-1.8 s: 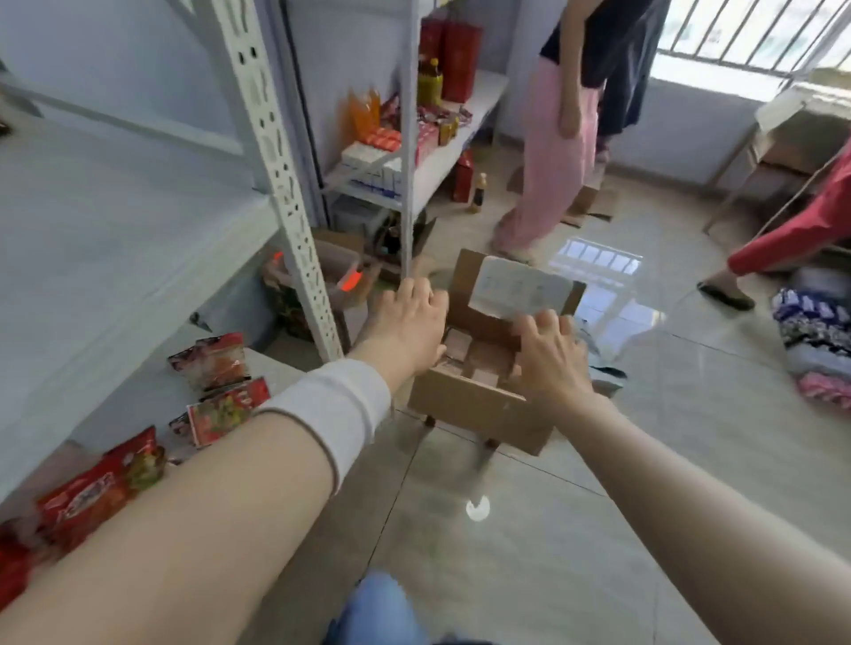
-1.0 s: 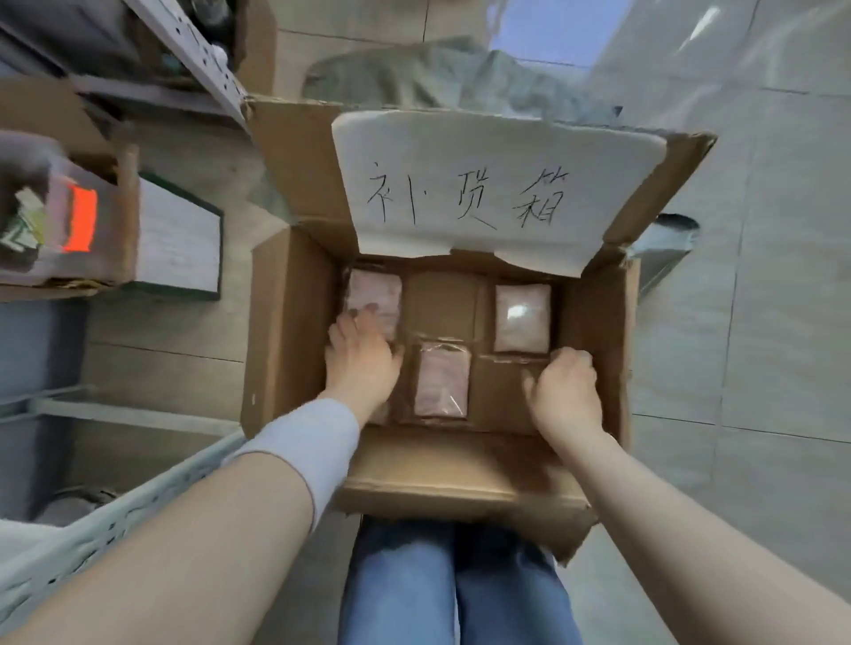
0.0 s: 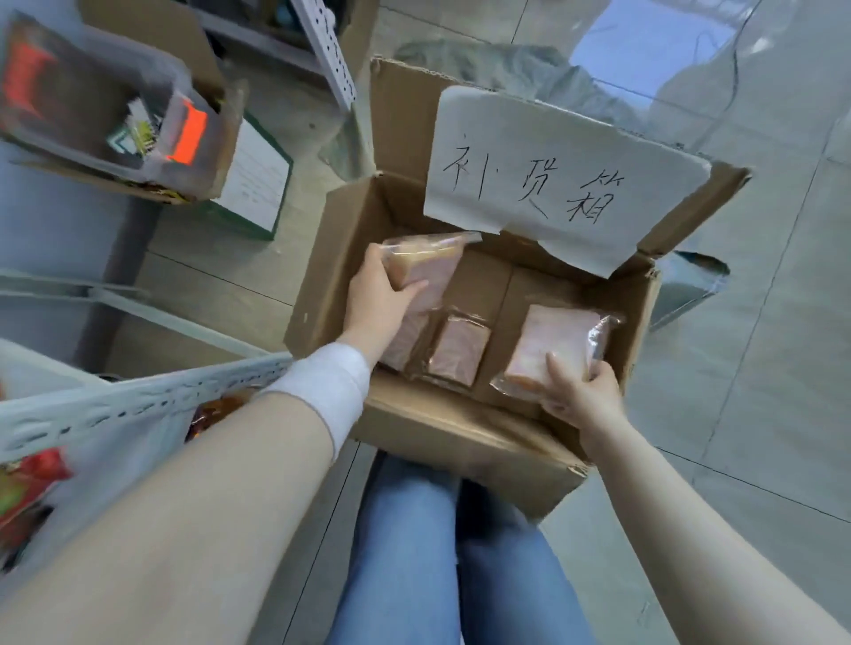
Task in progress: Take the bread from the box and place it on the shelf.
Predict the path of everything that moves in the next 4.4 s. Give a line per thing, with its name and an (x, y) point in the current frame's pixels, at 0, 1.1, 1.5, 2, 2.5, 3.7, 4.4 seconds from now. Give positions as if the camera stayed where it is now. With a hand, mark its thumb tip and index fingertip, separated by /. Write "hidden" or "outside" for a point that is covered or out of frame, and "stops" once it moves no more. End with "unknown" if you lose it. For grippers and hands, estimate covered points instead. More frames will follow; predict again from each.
wrapped purple swirl bread slice: (404, 340) hidden hidden hidden hidden (404, 332) (388, 334)
wrapped purple swirl bread slice: (457, 350) hidden hidden hidden hidden (458, 348) (523, 388)

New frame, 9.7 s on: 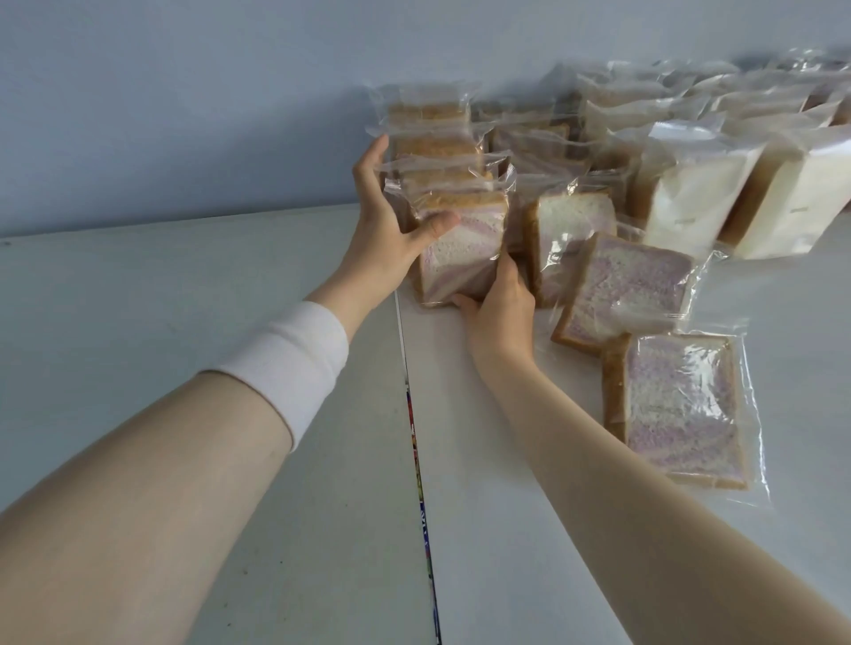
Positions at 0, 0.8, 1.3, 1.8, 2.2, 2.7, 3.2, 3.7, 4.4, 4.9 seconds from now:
wrapped purple swirl bread slice: (449, 180) (463, 175) (474, 172) stops
wrapped purple swirl bread slice: (628, 293) (628, 293) (633, 287) (632, 198) (607, 178) (574, 170) (572, 172) (565, 168) stops
wrapped purple swirl bread slice: (681, 407) (681, 407) (703, 401) (635, 273) (609, 248) (587, 235) (585, 240) (585, 241) (584, 238) (575, 241)
wrapped purple swirl bread slice: (436, 146) (450, 144) (461, 143) stops
left hand: (444, 217)/(380, 154) (583, 204)/(556, 154) (637, 252)/(578, 200) (589, 176)/(599, 174) (607, 243)/(603, 124) (588, 220)/(575, 121) (580, 230)/(577, 125) (499, 187)/(357, 148) (443, 197)/(361, 181) (341, 158)/(354, 160)
right hand: (457, 295)/(495, 253) (708, 352)/(784, 240) (672, 421)/(698, 374) (609, 308)/(649, 252) (575, 283)/(618, 238) (565, 272)/(590, 242) (571, 276)/(592, 245) (584, 274)/(617, 218) (560, 267)/(606, 218) (556, 265)/(592, 230)

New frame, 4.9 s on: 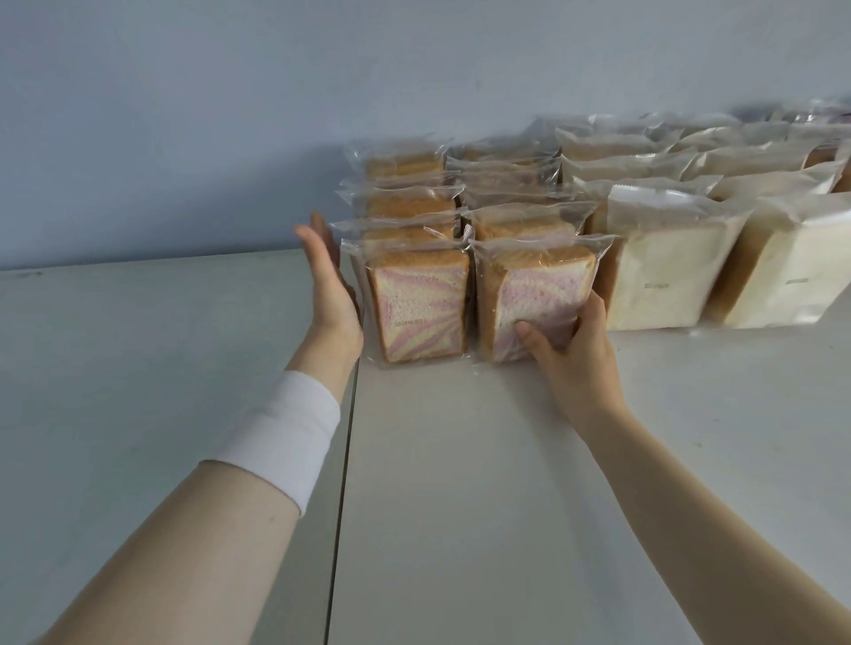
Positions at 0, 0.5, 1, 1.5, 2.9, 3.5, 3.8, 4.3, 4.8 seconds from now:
wrapped thick white bread: (791, 266) (791, 266) (791, 266) (791, 266) (791, 266) (779, 253) (757, 249) (759, 249) (767, 252)
left hand: (298, 216)/(327, 212) (305, 194)/(370, 186) (426, 321)/(429, 218) (550, 256)/(536, 148) (779, 246)/(801, 131) (793, 263)/(791, 157) (757, 263)/(755, 173) (768, 263)/(772, 155) (767, 268)/(771, 158)
right hand: (518, 323)/(562, 287) (514, 321)/(561, 288) (513, 337)/(565, 282) (580, 334)/(639, 261) (817, 333)/outside (764, 299)/(792, 245) (742, 289)/(771, 241) (737, 291)/(760, 253) (748, 297)/(768, 250)

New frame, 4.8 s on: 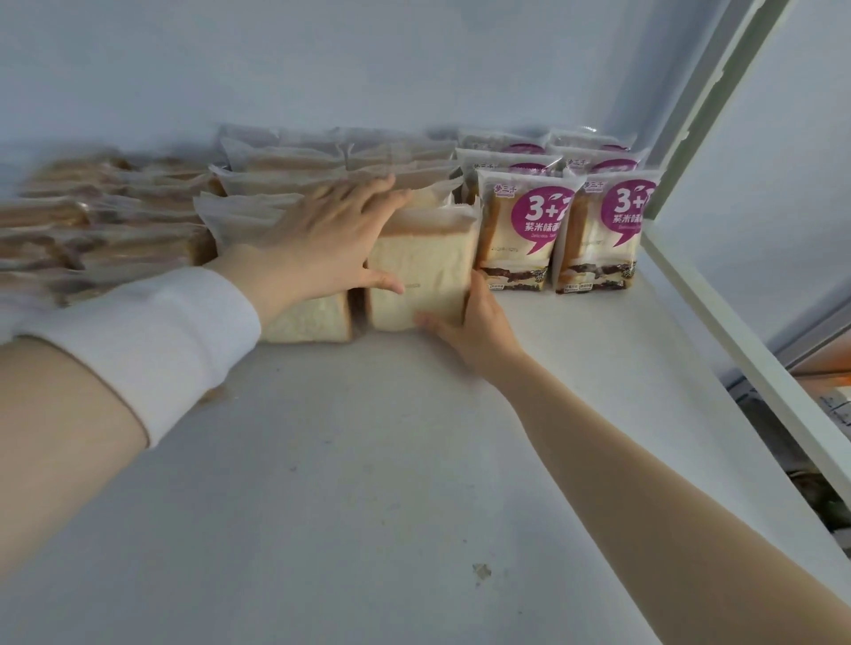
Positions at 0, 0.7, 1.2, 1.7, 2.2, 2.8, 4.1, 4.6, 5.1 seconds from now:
wrapped thick white bread: (420, 273) (413, 275) (413, 275) (413, 275) (404, 271) (437, 282) stops
purple-label 3+2 bread pack: (608, 233) (608, 233) (608, 233) (608, 233) (608, 233) (608, 233) (608, 233) (581, 229) (588, 226)
left hand: (403, 290)/(407, 184) (301, 300)/(306, 165) (297, 294)/(298, 176) (307, 290)/(302, 168) (410, 260)/(414, 186) (537, 219)/(539, 136) (609, 206)/(605, 111) (585, 211)/(594, 130) (596, 215)/(604, 119)
right hand: (415, 315)/(455, 269) (335, 351)/(385, 292) (318, 322)/(356, 295) (338, 321)/(367, 302) (427, 310)/(447, 304) (512, 257)/(554, 222) (612, 236)/(645, 207) (562, 251)/(588, 207) (573, 246)/(612, 200)

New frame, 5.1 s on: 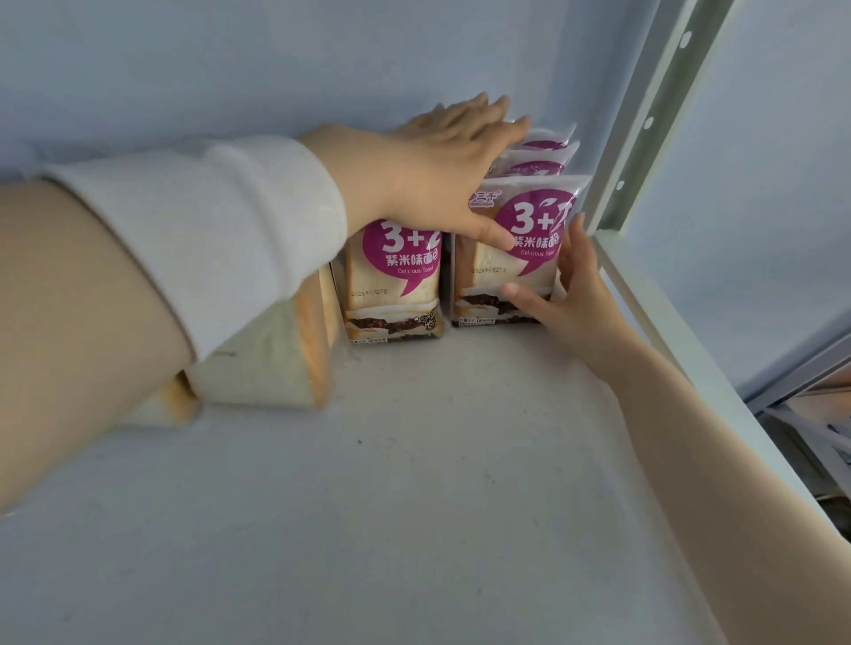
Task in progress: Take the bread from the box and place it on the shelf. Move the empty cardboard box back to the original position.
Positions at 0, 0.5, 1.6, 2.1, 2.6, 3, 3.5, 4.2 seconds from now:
left hand: (512, 240)/(525, 108) (507, 243)/(521, 143) (385, 270)/(408, 126) (324, 554)/(330, 435) unknown
right hand: (489, 280)/(555, 212) (508, 293)/(523, 268) (423, 312)/(558, 242) (477, 615)/(561, 476) unknown

